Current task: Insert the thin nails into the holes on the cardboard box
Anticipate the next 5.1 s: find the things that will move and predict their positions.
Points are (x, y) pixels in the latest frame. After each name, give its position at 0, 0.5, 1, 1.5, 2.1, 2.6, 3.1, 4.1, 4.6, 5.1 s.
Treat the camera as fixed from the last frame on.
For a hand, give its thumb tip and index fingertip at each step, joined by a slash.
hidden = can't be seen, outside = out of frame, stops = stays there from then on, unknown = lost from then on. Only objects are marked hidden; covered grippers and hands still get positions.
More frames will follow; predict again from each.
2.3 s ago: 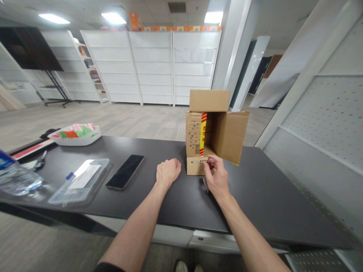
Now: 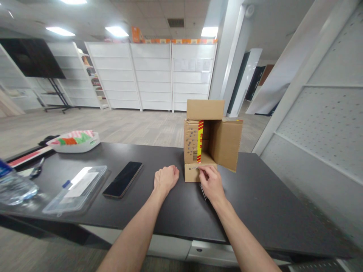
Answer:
left hand: (176, 169)/(173, 175) (176, 169)/(173, 174) (176, 169)/(173, 174) (176, 169)/(173, 174) (176, 168)/(173, 172) (177, 169)/(174, 173) (177, 169)/(174, 173) (183, 165)/(179, 173) (191, 159)/(187, 167) (187, 161)/(188, 155)
right hand: (202, 172)/(197, 169) (206, 178)/(201, 177) (208, 191)/(202, 189) (208, 192)/(201, 190) (204, 193)/(199, 189) (204, 196)/(196, 194) (197, 195)/(193, 193) (192, 196)/(193, 192) (193, 193)/(194, 192) (199, 172)/(197, 176)

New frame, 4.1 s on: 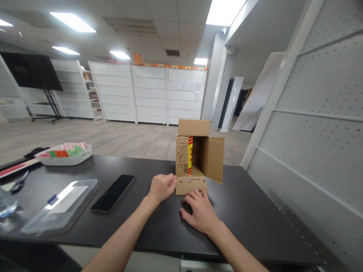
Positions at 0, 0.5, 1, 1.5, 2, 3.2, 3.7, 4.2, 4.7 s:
left hand: (175, 178)/(170, 186) (182, 172)/(178, 180) (178, 174)/(180, 169) (174, 169)/(173, 162) (166, 166)/(168, 165) (164, 166)/(167, 165) (163, 166)/(166, 165) (164, 167)/(168, 167) (166, 170)/(166, 173)
right hand: (182, 210)/(184, 205) (183, 206)/(184, 205) (189, 184)/(187, 189) (198, 175)/(194, 177) (197, 176)/(193, 178) (192, 181)/(189, 181) stops

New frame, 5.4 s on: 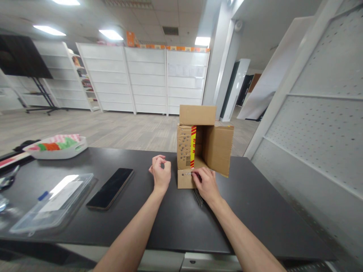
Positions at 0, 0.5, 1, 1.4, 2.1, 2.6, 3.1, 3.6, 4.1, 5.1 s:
right hand: (195, 174)/(193, 174) (196, 173)/(195, 174) (196, 173)/(195, 174) (199, 175)/(197, 175) (203, 187)/(199, 187) (201, 194)/(196, 193) (199, 195)/(195, 194) (199, 193)/(195, 193) (198, 194)/(194, 194) (198, 201)/(192, 204)

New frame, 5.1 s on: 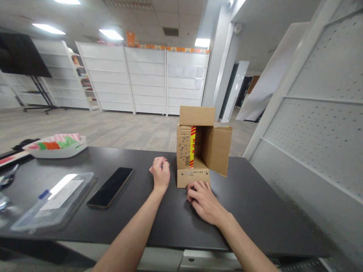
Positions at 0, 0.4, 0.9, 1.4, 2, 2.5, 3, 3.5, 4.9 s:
thin metal nail: hidden hidden (201, 181) (201, 172) (201, 172) (196, 172) (196, 173) (196, 173) (193, 173)
right hand: (197, 200)/(191, 203) (195, 196)/(192, 197) (202, 183)/(202, 184) (203, 173)/(204, 174) (201, 174)/(201, 173) (200, 175)/(199, 174) (200, 177)/(197, 176) (200, 177)/(197, 177) (198, 177)/(194, 179)

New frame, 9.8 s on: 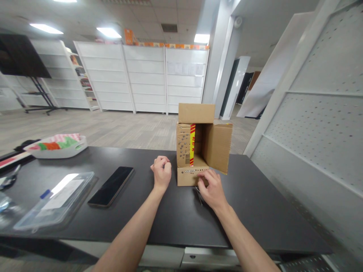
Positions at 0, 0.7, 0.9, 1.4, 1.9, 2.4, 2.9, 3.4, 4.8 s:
thin metal nail: hidden hidden hidden (189, 199) (195, 180) (202, 173) (204, 172) (201, 171) (200, 169)
right hand: (202, 180)/(198, 179) (202, 194)/(196, 198) (199, 194)/(195, 199) (196, 194)/(192, 197) (197, 182)/(197, 184) (202, 176)/(201, 175) (204, 174)/(203, 172) (204, 173)/(204, 169) (205, 173)/(202, 171)

